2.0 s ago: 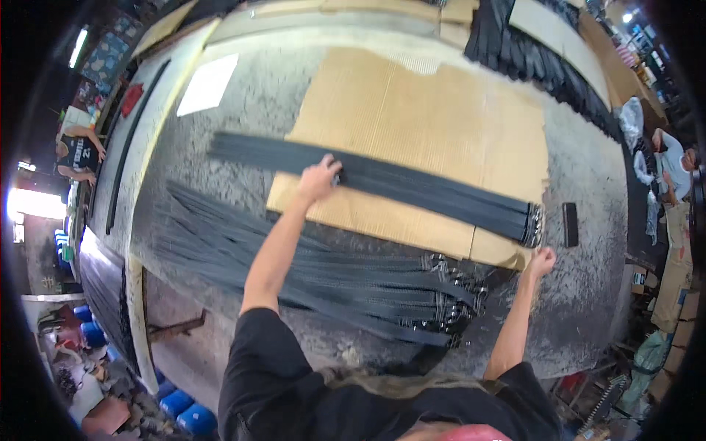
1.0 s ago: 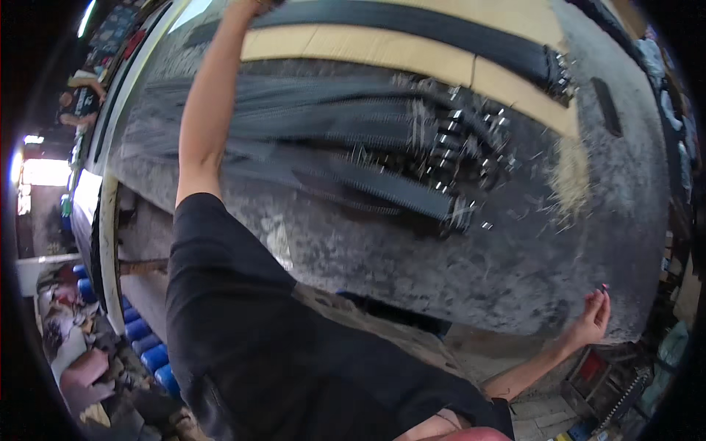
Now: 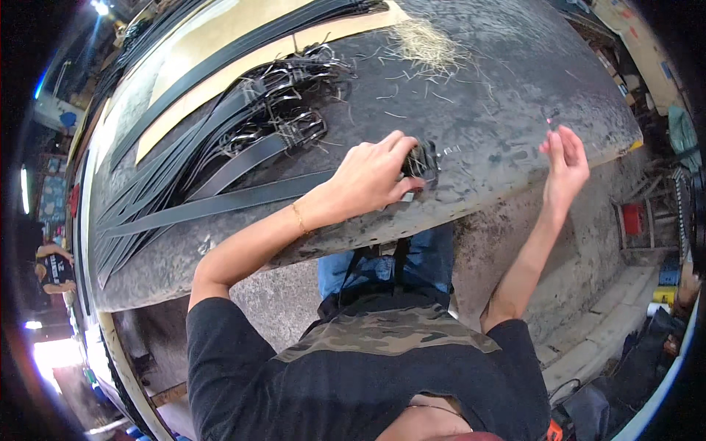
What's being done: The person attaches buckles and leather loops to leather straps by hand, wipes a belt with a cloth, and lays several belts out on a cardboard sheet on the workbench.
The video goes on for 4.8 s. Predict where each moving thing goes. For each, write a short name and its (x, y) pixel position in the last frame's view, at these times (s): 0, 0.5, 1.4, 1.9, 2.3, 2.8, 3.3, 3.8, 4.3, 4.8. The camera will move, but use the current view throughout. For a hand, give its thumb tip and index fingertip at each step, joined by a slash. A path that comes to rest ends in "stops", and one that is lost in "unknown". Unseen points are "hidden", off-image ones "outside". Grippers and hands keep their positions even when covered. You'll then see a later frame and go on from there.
black leather belt with metal buckle: (270, 193) (260, 209) (290, 201) (286, 198) (286, 201) (291, 210) (291, 213) (291, 212) (286, 204) (284, 202)
small grey cloth: (407, 196) (368, 208) (402, 200) (404, 194) (418, 195) (423, 195) (423, 196) (414, 187) (405, 178) (410, 193)
short incense stick with glowing tip: (552, 125) (550, 179) (557, 174) (588, 175) (476, 126) (438, 160) (434, 163) (434, 163) (453, 146) (460, 140)
left hand: (421, 184)/(413, 145) (386, 193)/(370, 162) (413, 193)/(412, 165) (424, 170)/(424, 146) (431, 169)/(430, 157) (411, 189)/(425, 176) (413, 193)/(422, 175) (412, 192)/(422, 174) (398, 150)/(405, 131) (415, 184)/(411, 172)
right hand: (557, 140)/(561, 133) (555, 186)/(558, 185) (566, 183)/(569, 178) (584, 181)/(585, 178) (487, 134)/(484, 125) (447, 158)/(445, 153) (445, 162)/(443, 156) (445, 163)/(443, 156) (459, 147)/(455, 142) (466, 144)/(464, 137)

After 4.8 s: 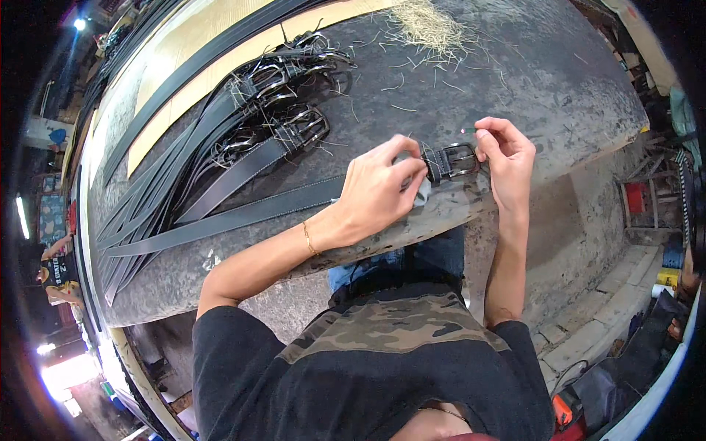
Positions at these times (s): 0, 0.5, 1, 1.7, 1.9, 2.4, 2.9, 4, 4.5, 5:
small grey cloth: (420, 191) (416, 206) (415, 207) (420, 210) (421, 211) (421, 212) (416, 213) (327, 202) (322, 210) (322, 209)
short incense stick with glowing tip: (470, 130) (451, 169) (455, 162) (430, 153) (426, 157) (425, 159) (433, 155) (460, 135) (432, 171) (429, 169)
left hand: (425, 180)/(419, 168) (419, 214)/(421, 206) (419, 188)/(421, 174) (413, 197)/(427, 182) (412, 201)/(427, 183) (413, 203)/(428, 183) (404, 205)/(420, 184) (422, 183)/(425, 159) (411, 194)/(411, 190) (412, 197)/(410, 191)
right hand: (476, 134)/(474, 127) (459, 170)/(462, 164) (463, 163)/(465, 159) (441, 148)/(437, 143) (438, 153)/(434, 147) (435, 154)/(431, 148) (443, 152)/(439, 148) (466, 134)/(463, 129) (445, 168)/(440, 163) (440, 170)/(433, 160)

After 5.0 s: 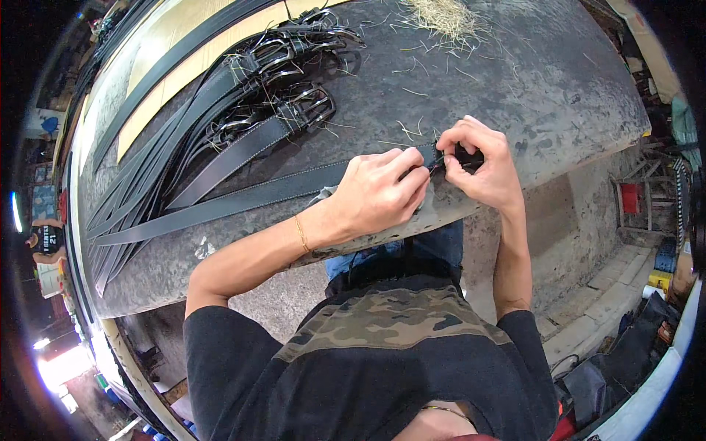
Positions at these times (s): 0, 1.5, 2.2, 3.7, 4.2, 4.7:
small grey cloth: (325, 194) hidden hidden (424, 199) (422, 188) (331, 197)
short incense stick with glowing tip: (440, 157) (485, 114) (461, 148) (442, 152) (477, 126) (451, 172)
left hand: (420, 185)/(419, 178) (432, 169)/(429, 147) (442, 182)/(444, 176) (422, 172)/(424, 163) (420, 153)/(427, 137) (423, 207)/(437, 192)
right hand: (451, 158)/(445, 147) (492, 115)/(495, 106) (467, 143)/(467, 127) (450, 147)/(452, 129) (485, 126)/(489, 116) (459, 164)/(462, 144)

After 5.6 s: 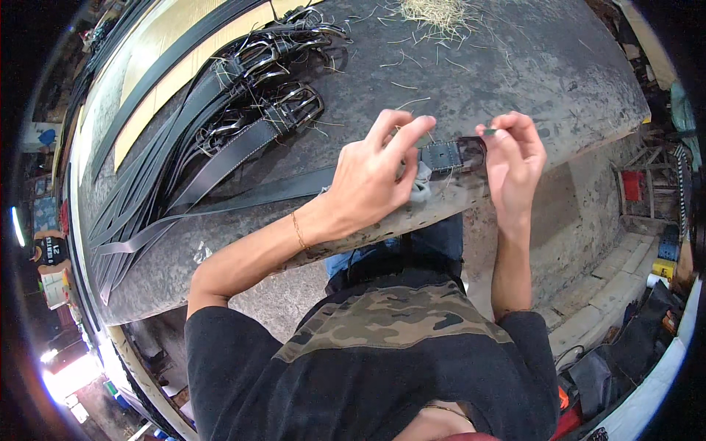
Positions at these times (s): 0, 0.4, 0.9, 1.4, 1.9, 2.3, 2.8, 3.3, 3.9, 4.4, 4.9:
black leather belt with metal buckle: (282, 190) (289, 188) (289, 187) (287, 188) (277, 190) (252, 203) (296, 194) (308, 196) stops
small grey cloth: (419, 184) (331, 190) (333, 190) (332, 191) (407, 159) (401, 173) (398, 159) (354, 189) (369, 57) hidden hidden
short incense stick with glowing tip: (489, 131) (469, 155) (459, 163) (459, 163) (487, 123) (502, 122) (555, 151) (567, 166) (578, 159) (572, 156) (569, 146)
left hand: (412, 164)/(436, 142) (428, 195)/(452, 184) (427, 194)/(443, 186) (428, 195)/(445, 185) (402, 107)/(395, 69) (385, 155)/(371, 127) (407, 107)/(402, 83) (380, 159)/(379, 150) (381, 26)/(391, 37) outside (394, 61)/(426, 49)
right hand: (492, 133)/(497, 121) (478, 149)/(486, 129) (466, 161)/(469, 137) (465, 161)/(468, 136) (496, 130)/(496, 119) (507, 131)/(507, 119) (556, 164)/(561, 156) (568, 178)/(570, 170) (576, 169)/(579, 163) (574, 166)/(578, 164) (581, 158)/(585, 171)

